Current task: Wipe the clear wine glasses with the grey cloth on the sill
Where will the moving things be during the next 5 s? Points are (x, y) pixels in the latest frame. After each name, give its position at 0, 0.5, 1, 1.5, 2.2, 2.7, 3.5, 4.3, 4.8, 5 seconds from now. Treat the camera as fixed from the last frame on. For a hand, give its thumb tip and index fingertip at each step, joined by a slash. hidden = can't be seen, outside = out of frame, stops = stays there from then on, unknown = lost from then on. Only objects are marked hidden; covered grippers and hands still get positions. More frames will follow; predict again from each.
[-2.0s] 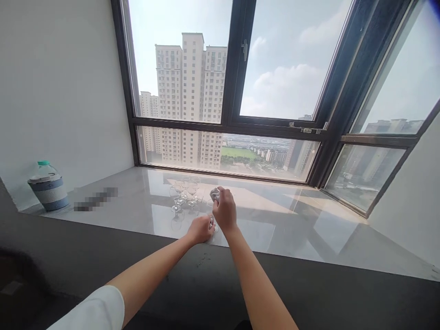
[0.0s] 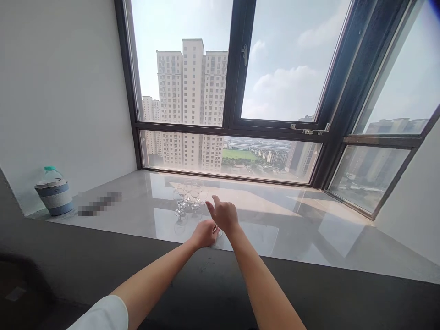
grey cloth: hidden (234, 211) (216, 218) (216, 223) (275, 231) (277, 232) stops
clear wine glass: (217, 225) (214, 214) (210, 214) (211, 214) (212, 213) (240, 211) (265, 199) stops
clear wine glass: (179, 206) (179, 206) (179, 206) (179, 206) (179, 206) (179, 206) (179, 206) (179, 206) (183, 196) (184, 195)
left hand: (217, 230)/(215, 234) (216, 224)/(212, 229) (215, 218)/(208, 224) (213, 216)/(207, 223) (214, 219)/(210, 225) (238, 215)/(234, 217) (268, 205)/(260, 203) (167, 210)/(163, 203) (184, 206)/(180, 209) (184, 207)/(180, 212)
right hand: (208, 203)/(214, 198) (246, 200)/(248, 197) (224, 214)/(229, 210) (221, 220)/(225, 211) (278, 233)/(287, 218) (281, 234)/(289, 221) stops

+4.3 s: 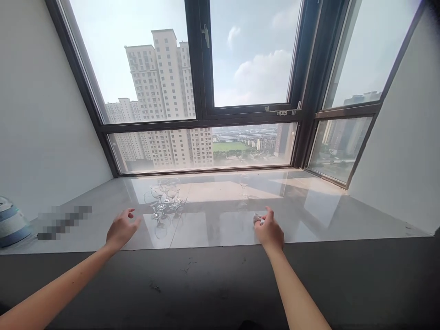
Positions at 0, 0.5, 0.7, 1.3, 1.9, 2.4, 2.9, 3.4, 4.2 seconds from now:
clear wine glass: (157, 210) (157, 199) (158, 198) (198, 222) stops
left hand: (139, 217)/(135, 211) (161, 209)/(157, 213) (160, 210)/(157, 216) (204, 230)/(202, 234) (203, 228)/(203, 229) (203, 229)/(202, 229) (203, 230)/(202, 230) stops

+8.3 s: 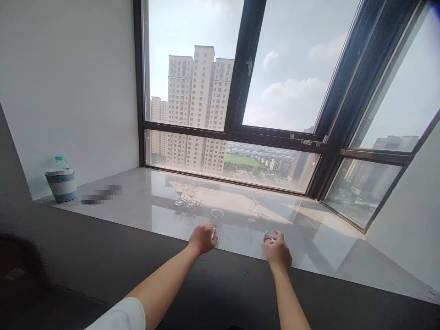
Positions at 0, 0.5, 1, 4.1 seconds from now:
right hand: (271, 238)/(275, 231) (270, 238)/(274, 231) (270, 237)/(278, 230) (202, 204)/(211, 207)

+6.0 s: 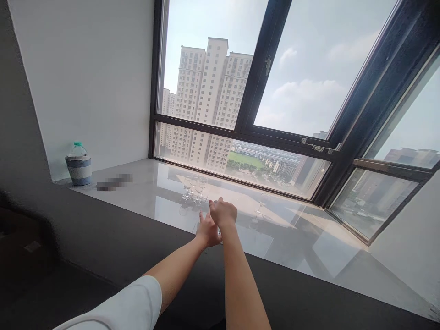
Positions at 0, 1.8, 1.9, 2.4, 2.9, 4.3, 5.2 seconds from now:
grey cloth: hidden (226, 227) (226, 225) (233, 226) (276, 243) (287, 245) (290, 247)
clear wine glass: (219, 225) (212, 220) (211, 220) (209, 221) (207, 220) (261, 213) (265, 216)
left hand: (224, 233)/(225, 211) (220, 222)/(222, 214) (220, 222)/(222, 214) (221, 221)/(220, 214) (219, 218)/(218, 213) (267, 217)/(255, 208) (228, 217)/(225, 213)
right hand: (213, 201)/(219, 205) (240, 219)/(239, 217) (235, 220)/(234, 218) (239, 222)/(243, 220) (285, 243)/(294, 233) (296, 245)/(302, 242) (298, 245)/(305, 244)

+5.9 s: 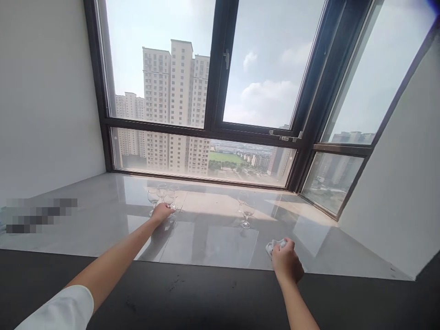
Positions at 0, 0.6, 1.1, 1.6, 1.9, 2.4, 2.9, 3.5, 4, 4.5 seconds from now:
grey cloth: (274, 246) (276, 245) (272, 249) (268, 253) (264, 246) (184, 220) (184, 220) (181, 220) (182, 218) (196, 217)
clear wine glass: (168, 201) (189, 230) (191, 233) (192, 232) (192, 232) (188, 231) stops
left hand: (174, 211)/(170, 212) (190, 240)/(188, 242) (193, 243)/(191, 241) (191, 244)/(191, 239) (191, 244)/(191, 240) (193, 246)/(191, 244) (192, 247)/(192, 242) (194, 246)/(196, 240) (193, 245)/(194, 242) (192, 245)/(192, 244)
right hand: (281, 243)/(286, 240) (281, 243)/(286, 240) (277, 245)/(284, 241) (269, 253)/(281, 243) (264, 247)/(276, 236) (192, 219)/(193, 201) (187, 218)/(197, 202) (181, 228)/(188, 210) (177, 222)/(191, 201) (176, 221)/(186, 206)

